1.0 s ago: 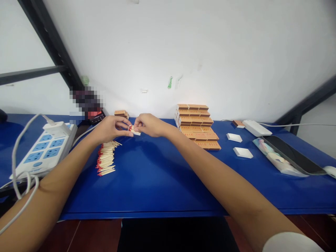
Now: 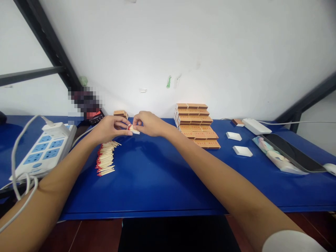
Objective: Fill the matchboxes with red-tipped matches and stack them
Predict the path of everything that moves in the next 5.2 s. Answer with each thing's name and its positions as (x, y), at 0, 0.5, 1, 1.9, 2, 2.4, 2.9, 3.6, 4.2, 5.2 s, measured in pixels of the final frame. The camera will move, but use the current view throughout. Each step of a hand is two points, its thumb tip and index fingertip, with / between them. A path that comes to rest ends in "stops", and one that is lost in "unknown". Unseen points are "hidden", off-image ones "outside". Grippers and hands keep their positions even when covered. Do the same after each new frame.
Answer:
white matchbox tray: (133, 130) (133, 130) (134, 130) (127, 122) (127, 123) (127, 122) (127, 123) (135, 130) (135, 130) (161, 153)
bunch of red-tipped matches: hidden hidden (106, 172) (103, 174) (101, 175) (103, 176) (117, 144) (134, 128) (135, 129) hidden
left hand: (136, 135)/(132, 128) (136, 134)/(131, 128) (136, 135)/(132, 128) (128, 127)/(122, 122) (129, 127)/(122, 122) (128, 127)/(122, 123) (129, 129)/(123, 124) (137, 136)/(131, 127) (138, 137)/(132, 129) (164, 162)/(156, 152)
right hand: (134, 127)/(134, 128) (134, 128)/(137, 128) (136, 126)/(137, 126) (107, 174)/(116, 172) (107, 173)/(116, 173) (108, 175)/(117, 176) (123, 144)/(132, 150) (136, 127)/(139, 131) (139, 130)/(140, 130) (165, 154)/(162, 151)

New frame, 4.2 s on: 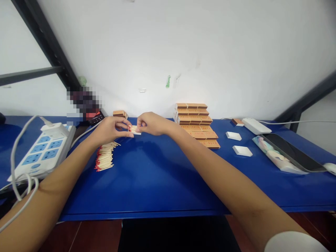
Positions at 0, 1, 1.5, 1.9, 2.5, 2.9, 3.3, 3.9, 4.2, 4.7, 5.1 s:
white matchbox tray: (134, 130) (161, 153) (160, 154) (160, 154) (160, 155) (161, 157) (161, 157) (162, 159) stops
left hand: (138, 137)/(131, 129) (163, 162)/(155, 152) (158, 159)/(155, 154) (159, 161)/(155, 155) (158, 161)/(155, 155) (158, 162)/(156, 157) (159, 162)/(156, 157) (162, 166)/(156, 160) stops
right hand: (138, 131)/(139, 130) (165, 154)/(161, 152) (166, 158)/(162, 159) (166, 158)/(163, 159) (167, 157)/(164, 160) (165, 161)/(160, 162) (166, 158)/(163, 159) (165, 158)/(168, 159) (165, 159)/(169, 160) (165, 159)/(166, 161) (165, 158)/(163, 160)

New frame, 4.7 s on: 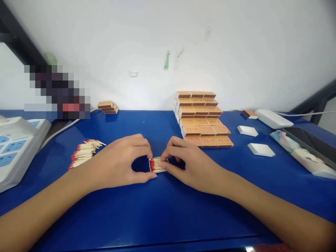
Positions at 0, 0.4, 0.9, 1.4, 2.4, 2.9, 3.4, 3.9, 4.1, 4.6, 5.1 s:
white matchbox tray: (159, 165) (158, 165) (159, 165) (160, 165) (160, 154) (171, 132) (169, 136) (169, 143) (169, 140) (171, 136) (169, 135)
orange matchbox sleeve: (106, 104) (106, 104) (106, 104) (106, 104) (135, 125) (150, 136) (149, 138) (152, 141) (151, 139) (152, 138) (155, 136)
right hand: (162, 164)/(163, 166) (162, 163)/(159, 165) (164, 161)/(159, 162) (164, 160)/(162, 159) (164, 163)/(161, 153) (171, 139)/(173, 131) (169, 144)/(170, 134) (170, 151)/(166, 140) (169, 147)/(165, 135) (171, 143)/(163, 136) (170, 142)/(162, 125)

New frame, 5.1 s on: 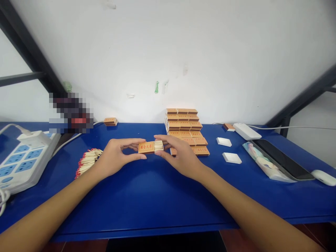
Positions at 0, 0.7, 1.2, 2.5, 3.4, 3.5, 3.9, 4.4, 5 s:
orange matchbox sleeve: (146, 147) (153, 149) (163, 140) (173, 130) (175, 133) stops
white matchbox tray: (224, 141) (224, 141) (224, 141) (224, 141) (142, 140) (126, 137) (94, 118) (99, 125) (99, 128)
left hand: (148, 157)/(146, 142) (153, 160)/(150, 139) (150, 151)/(149, 143) (171, 135)/(170, 130) (119, 151)/(123, 129) (123, 148)/(126, 127) (98, 125)/(94, 116) (101, 130)/(97, 124) (101, 133)/(98, 127)
right hand: (156, 151)/(151, 138) (157, 152)/(151, 142) (175, 135)/(172, 133) (227, 118)/(222, 119) (142, 143)/(141, 137) (126, 142)/(126, 136) (97, 137)/(106, 137) (94, 153)/(100, 149) (101, 148)/(98, 151)

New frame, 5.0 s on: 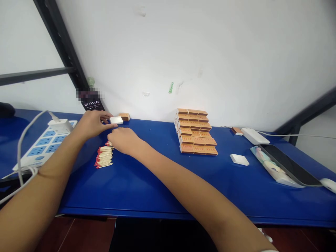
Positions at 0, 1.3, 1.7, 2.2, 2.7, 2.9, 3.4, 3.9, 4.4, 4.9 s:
white matchbox tray: (116, 120) (124, 130) (124, 126) (125, 126) (128, 128) stops
bunch of red-tipped matches: (110, 143) (123, 130) (124, 125) (126, 124) (128, 127) stops
left hand: (117, 125)/(114, 120) (125, 137)/(124, 130) (126, 133)/(122, 125) (126, 132)/(122, 124) (129, 135)/(126, 127) stops
right hand: (116, 139)/(113, 142) (124, 132)/(125, 132) (130, 125)/(130, 126) (131, 124)/(131, 125) (132, 127)/(133, 127) (130, 127)/(132, 128) (128, 129)/(132, 129) (129, 130)/(130, 129) (134, 132)/(134, 132) (132, 133)/(133, 131)

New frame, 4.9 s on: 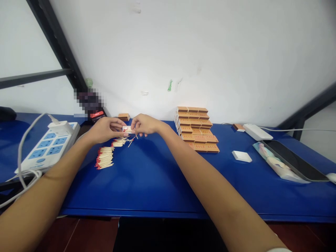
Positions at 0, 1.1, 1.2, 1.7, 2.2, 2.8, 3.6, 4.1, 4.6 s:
white matchbox tray: (129, 130) (120, 124) (120, 124) (121, 124) (120, 126) (127, 131) (127, 129) (128, 131) (129, 131)
bunch of red-tipped matches: (129, 129) (120, 123) (120, 124) (121, 123) (120, 125) hidden hidden hidden hidden
bunch of red-tipped matches: (119, 143) (116, 144) (116, 144) (118, 141) (122, 136) (127, 130) (127, 128) (128, 129) (129, 130)
left hand: (131, 137)/(126, 128) (123, 129)/(116, 124) (123, 129)/(117, 124) (125, 129)/(118, 123) (124, 131)/(118, 125) (129, 138)/(126, 130) (130, 134)/(125, 127) (130, 136)/(126, 129) (129, 137)/(127, 129)
right hand: (132, 133)/(132, 130) (116, 147)/(121, 145) (117, 147)/(122, 145) (126, 141)/(121, 138) unknown

